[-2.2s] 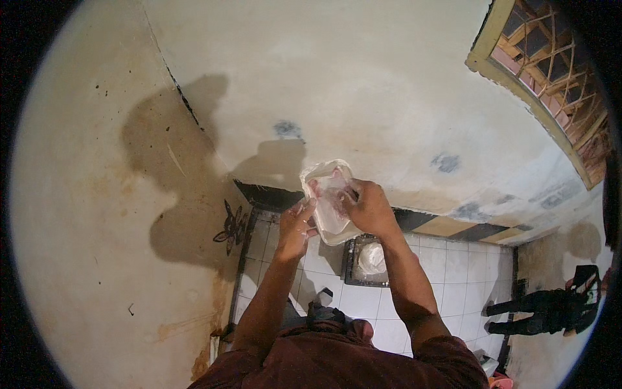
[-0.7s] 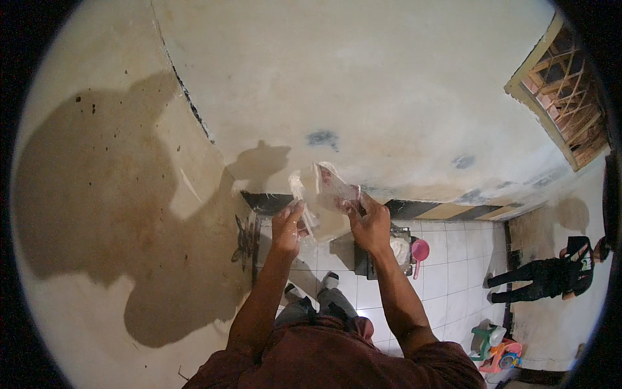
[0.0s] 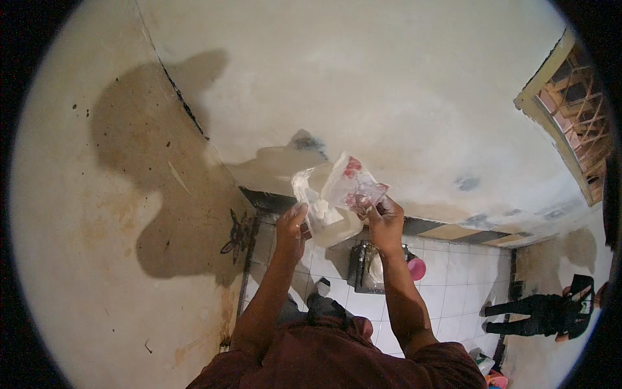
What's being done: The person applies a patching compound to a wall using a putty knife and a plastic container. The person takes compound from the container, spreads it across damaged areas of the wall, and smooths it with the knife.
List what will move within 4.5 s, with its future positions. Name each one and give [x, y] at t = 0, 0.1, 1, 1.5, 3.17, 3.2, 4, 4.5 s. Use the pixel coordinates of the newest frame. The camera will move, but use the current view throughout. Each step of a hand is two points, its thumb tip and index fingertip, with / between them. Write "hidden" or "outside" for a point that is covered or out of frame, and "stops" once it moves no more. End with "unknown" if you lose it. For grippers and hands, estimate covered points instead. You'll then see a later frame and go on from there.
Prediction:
translucent plastic container: [325, 205] [323, 204] [250, 188] [236, 218] [259, 217] [260, 216] [263, 215] [283, 215]
red putty knife: [352, 185] [352, 183] [321, 181] [318, 166] [517, 8] outside [527, 39] [478, 80]
left hand: [305, 206]/[310, 202] [303, 207]/[309, 203] [228, 195]/[238, 188] [213, 222]/[225, 217] [234, 219]/[245, 212] [236, 218]/[246, 212] [239, 217]/[248, 209] [259, 218]/[270, 212]
right hand: [363, 201]/[361, 194] [364, 200]/[361, 196] [328, 192]/[327, 187] [316, 169]/[317, 163] [500, 11]/[515, 10] [493, 8]/[509, 8] [503, 42]/[515, 39] [472, 104]/[476, 88]

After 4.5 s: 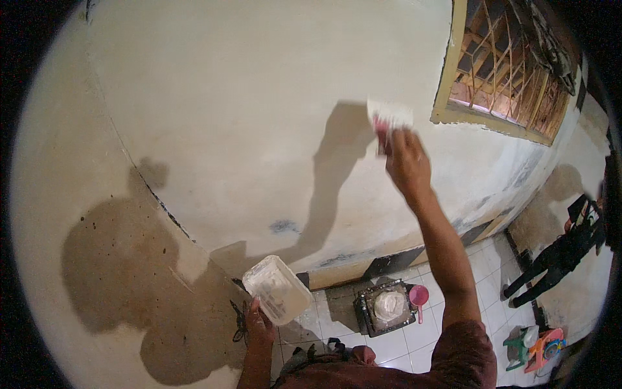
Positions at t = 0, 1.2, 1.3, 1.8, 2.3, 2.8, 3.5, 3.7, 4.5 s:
translucent plastic container: [277, 290] [303, 291] [292, 293] [297, 293] [298, 296] [293, 300] [294, 299] [285, 303] [290, 301]
red putty knife: [390, 123] [387, 133] [371, 153] [371, 182] [362, 109] [334, 118] [367, 97] [253, 147] [344, 121]
left hand: [257, 298]/[265, 290] [282, 301]/[288, 291] [273, 305]/[280, 295] [277, 304]/[284, 293] [277, 308]/[283, 297] [274, 312]/[279, 301] [274, 312]/[280, 302] [266, 317]/[268, 305] [271, 313]/[274, 301]
right hand: [392, 144]/[389, 130] [386, 154]/[382, 140] [375, 171]/[372, 163] [374, 198]/[364, 180] [348, 124]/[357, 106] [327, 153]/[318, 132] [352, 107]/[367, 93] [253, 173]/[249, 150] [338, 146]/[327, 123]

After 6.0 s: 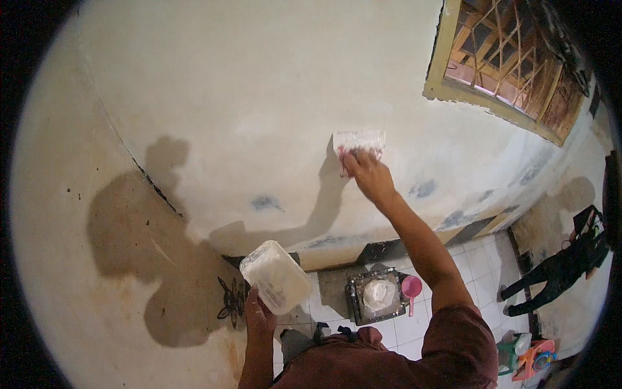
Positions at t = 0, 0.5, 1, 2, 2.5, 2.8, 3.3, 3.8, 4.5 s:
translucent plastic container: [275, 277] [278, 282] [273, 286] [273, 288] [262, 290] [261, 282] [241, 279] [230, 277] [235, 279]
red putty knife: [359, 149] [396, 108] [311, 155] [337, 120] [310, 132] [332, 179] [285, 135] [294, 174] [213, 160]
left hand: [254, 289]/[262, 279] [256, 290]/[264, 280] [251, 297]/[259, 286] [253, 297]/[260, 288] [241, 299]/[248, 288] [239, 289]/[248, 281] [221, 283]/[232, 277] [208, 283]/[218, 276] [214, 285]/[221, 278]
right hand: [354, 168]/[346, 153] [381, 118]/[389, 121] [304, 178]/[302, 171] [320, 138]/[332, 118] [299, 160]/[296, 151] [332, 198]/[325, 186] [271, 154]/[278, 136] [295, 193]/[279, 181] [210, 182]/[204, 164]

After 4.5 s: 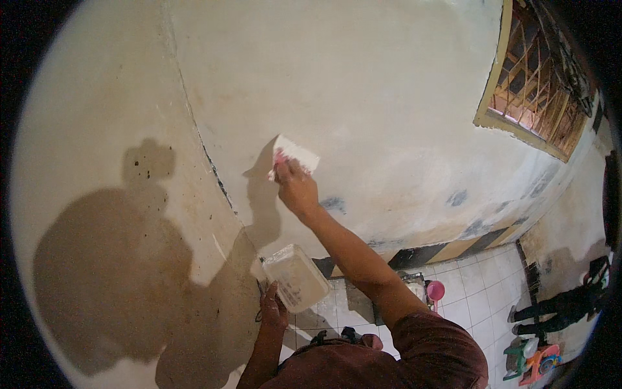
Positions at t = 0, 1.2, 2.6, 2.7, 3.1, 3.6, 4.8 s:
translucent plastic container: [295, 278] [318, 254] [326, 248] [328, 249] [325, 246] [317, 247] [291, 296]
red putty knife: [292, 159] [338, 236] [323, 242] [328, 239] [322, 240] [336, 229] [342, 207]
left hand: [275, 284]/[278, 277] [298, 251]/[306, 253] [307, 246]/[311, 245] [308, 246]/[312, 245] [309, 244]/[312, 242] [296, 245]/[302, 246] [271, 303]/[275, 299]
right hand: [285, 180]/[282, 162] [353, 226]/[350, 229] [330, 231]/[334, 230] [335, 228]/[339, 229] [331, 235]/[332, 238] [351, 220]/[346, 224] [334, 220]/[337, 211]

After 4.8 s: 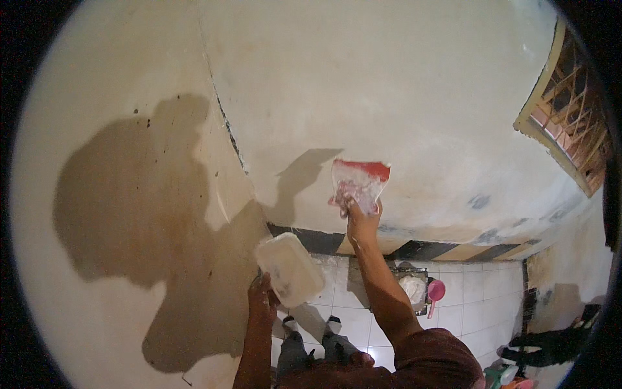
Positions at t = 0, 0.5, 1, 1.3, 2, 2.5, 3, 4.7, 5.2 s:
translucent plastic container: [290, 269] [276, 271] [281, 273] [282, 272] [284, 272] [276, 270] [277, 272] [273, 266] [277, 266]
red putty knife: [359, 185] [342, 129] [371, 123] [290, 138] [382, 123] [311, 119] [383, 134] [286, 130] [332, 151]
left hand: [266, 273]/[272, 270] [252, 272]/[262, 271] [258, 274]/[265, 270] [259, 272]/[266, 268] [263, 275]/[271, 272] [256, 274]/[262, 269] [255, 275]/[262, 271] [248, 269]/[261, 265] [253, 269]/[264, 263]
right hand: [348, 196]/[354, 187] [332, 148]/[331, 143] [352, 136]/[367, 127] [280, 159]/[281, 153] [365, 130]/[371, 136] [301, 141]/[299, 133] [365, 144]/[370, 148] [278, 153]/[272, 149] [330, 166]/[329, 156]

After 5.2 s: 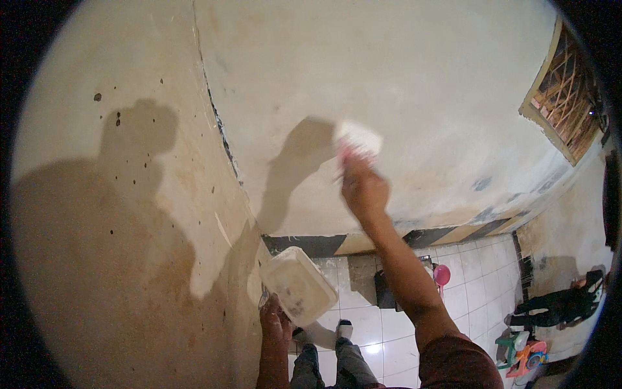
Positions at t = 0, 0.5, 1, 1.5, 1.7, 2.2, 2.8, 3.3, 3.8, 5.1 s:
translucent plastic container: [298, 286] [297, 285] [306, 283] [309, 283] [305, 281] [314, 281] [364, 280] [322, 290] [315, 287] [311, 279]
red putty knife: [357, 147] [277, 119] [359, 139] [383, 106] [309, 135] [385, 181] [450, 178] [350, 116] [396, 111] [346, 158]
left hand: [272, 294]/[281, 285] [274, 295]/[279, 284] [278, 292]/[285, 282] [285, 291]/[287, 282] [281, 291]/[287, 282] [293, 289]/[298, 281] [334, 286]/[344, 278] [295, 300]/[300, 289] [292, 295]/[293, 282] [285, 289]/[292, 278]
right hand: [355, 164]/[354, 153] [269, 143]/[272, 116] [353, 160]/[348, 148] [360, 118]/[371, 105] [314, 154]/[315, 139] [387, 199]/[381, 182] [443, 191]/[449, 195] [334, 135]/[345, 110] [384, 144]/[380, 126] [342, 184]/[335, 167]

